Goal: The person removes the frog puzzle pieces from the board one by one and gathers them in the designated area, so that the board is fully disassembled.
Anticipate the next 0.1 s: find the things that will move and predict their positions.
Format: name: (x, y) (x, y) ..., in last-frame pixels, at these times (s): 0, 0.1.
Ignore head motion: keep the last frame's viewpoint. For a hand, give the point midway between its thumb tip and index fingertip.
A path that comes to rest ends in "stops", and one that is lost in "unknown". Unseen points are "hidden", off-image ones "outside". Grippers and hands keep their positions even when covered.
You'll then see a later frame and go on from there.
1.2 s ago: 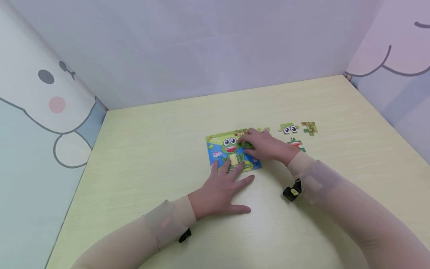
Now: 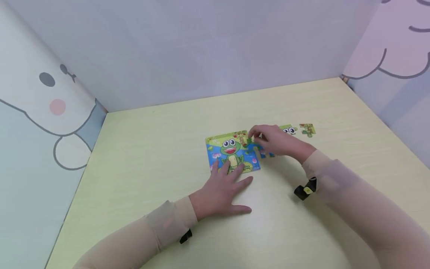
green and blue lily-pad puzzle piece: (253, 148) (263, 145)
right hand: (254, 139) (263, 138)

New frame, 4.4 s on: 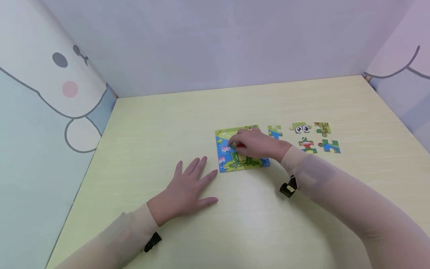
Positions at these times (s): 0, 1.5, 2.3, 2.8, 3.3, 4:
right hand: (232, 150) (232, 154) (229, 159) stops

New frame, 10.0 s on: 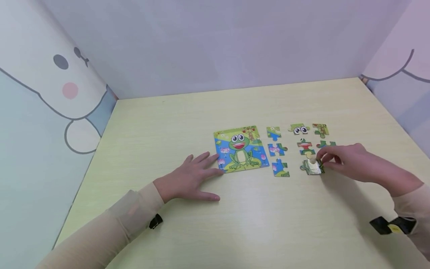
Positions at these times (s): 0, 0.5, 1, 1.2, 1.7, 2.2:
right hand: (325, 166) (307, 158) (257, 156) (255, 157) (254, 157) (256, 153)

